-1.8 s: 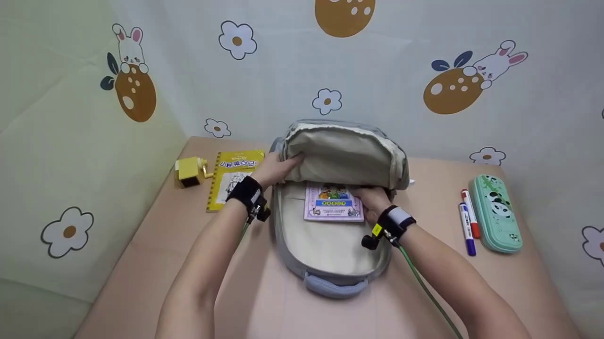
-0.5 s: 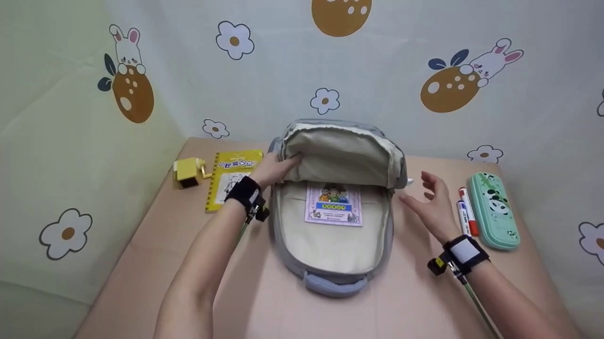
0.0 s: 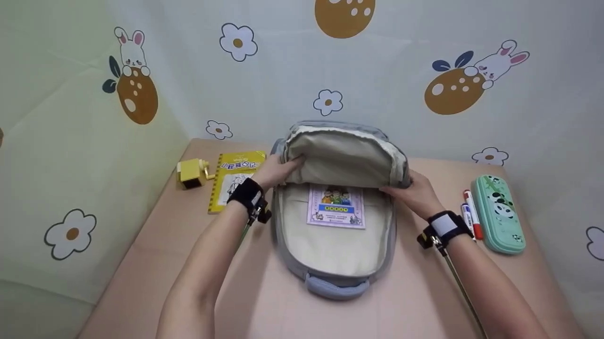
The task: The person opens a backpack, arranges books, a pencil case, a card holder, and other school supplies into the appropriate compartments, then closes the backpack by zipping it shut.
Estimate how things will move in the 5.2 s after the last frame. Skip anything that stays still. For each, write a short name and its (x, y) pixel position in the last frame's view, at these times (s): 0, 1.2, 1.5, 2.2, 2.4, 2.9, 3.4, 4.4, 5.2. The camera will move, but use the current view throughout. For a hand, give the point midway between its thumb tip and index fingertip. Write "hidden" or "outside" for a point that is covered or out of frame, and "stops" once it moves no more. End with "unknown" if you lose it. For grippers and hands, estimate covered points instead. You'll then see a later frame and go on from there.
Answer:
yellow diary book: (236, 180) (236, 180) (236, 180) (236, 180) (239, 181) (239, 180) (242, 180) (255, 147) (336, 241)
left hand: (298, 161) (299, 164) (297, 166) (232, 205) (234, 208) (226, 198) (221, 195) (225, 163) (306, 234)

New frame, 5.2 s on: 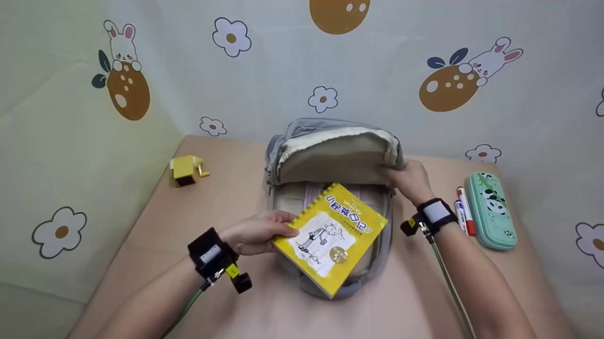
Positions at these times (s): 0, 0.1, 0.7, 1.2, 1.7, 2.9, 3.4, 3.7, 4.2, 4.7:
yellow diary book: (329, 238) (329, 235) (333, 206) (337, 199) (336, 199) (331, 211) (331, 211) hidden hidden hidden
left hand: (301, 231) (301, 230) (308, 209) (313, 202) (310, 201) (275, 177) (279, 185) (281, 197) (279, 213) (279, 218)
right hand: (383, 176) (383, 176) (381, 177) (384, 177) (384, 177) (385, 186) (385, 191) (382, 198) (379, 210) (377, 215)

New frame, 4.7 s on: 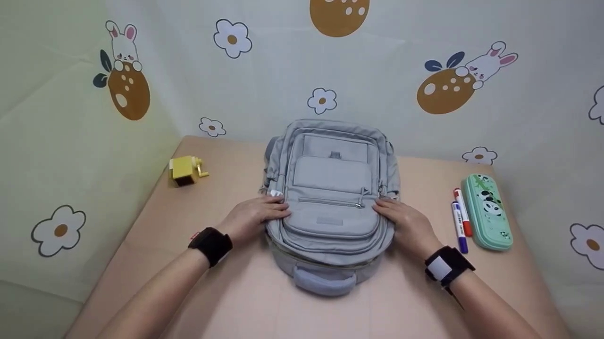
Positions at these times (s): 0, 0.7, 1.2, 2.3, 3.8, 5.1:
left hand: (278, 218) (276, 222) (281, 227) (263, 190) (257, 205) (259, 212)
right hand: (375, 216) (381, 217) (372, 225) (324, 199) (276, 206) (284, 260)

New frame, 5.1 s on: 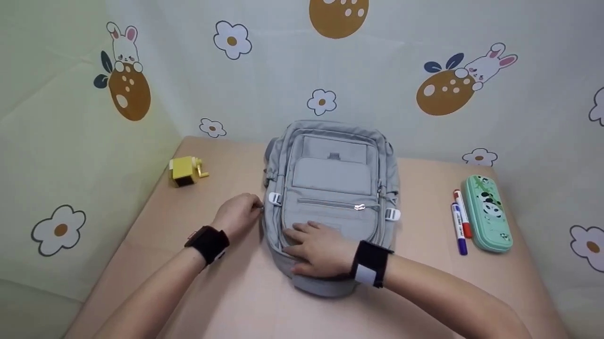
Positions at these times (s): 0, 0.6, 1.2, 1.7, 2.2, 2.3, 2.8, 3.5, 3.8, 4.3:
left hand: (258, 212) (257, 212) (257, 237) (256, 238) (255, 241) (254, 243) (275, 266) (278, 267) (279, 267) (293, 274)
right hand: (282, 261) (285, 262) (284, 262) (312, 267) (340, 273) (340, 273) (339, 274) (363, 267) (377, 257) (373, 255)

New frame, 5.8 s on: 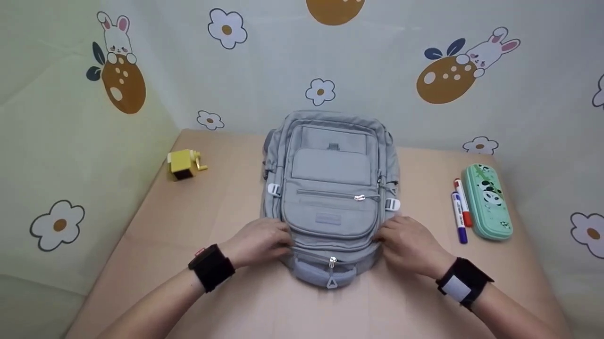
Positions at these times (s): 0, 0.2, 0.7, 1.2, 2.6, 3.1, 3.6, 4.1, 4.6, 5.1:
left hand: (288, 254) (288, 255) (288, 255) (288, 256) (341, 266) (341, 266) (340, 267) (351, 257) (374, 240) (372, 234)
right hand: (373, 243) (364, 249) (328, 275) (344, 269) (366, 271) (367, 263) (392, 239) (391, 239) (386, 233) (389, 226)

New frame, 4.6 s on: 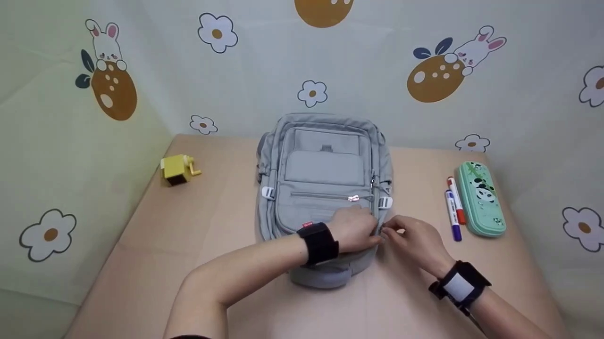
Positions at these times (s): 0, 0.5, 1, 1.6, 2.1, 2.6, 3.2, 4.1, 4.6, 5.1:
left hand: (369, 240) (367, 234) (363, 236) (362, 237) (363, 238) (357, 220) (359, 201) (357, 202) (359, 201) (359, 218)
right hand: (380, 233) (383, 226) (390, 202) (389, 192) (391, 186) (374, 186) (375, 184) (377, 189) (377, 209) (377, 210)

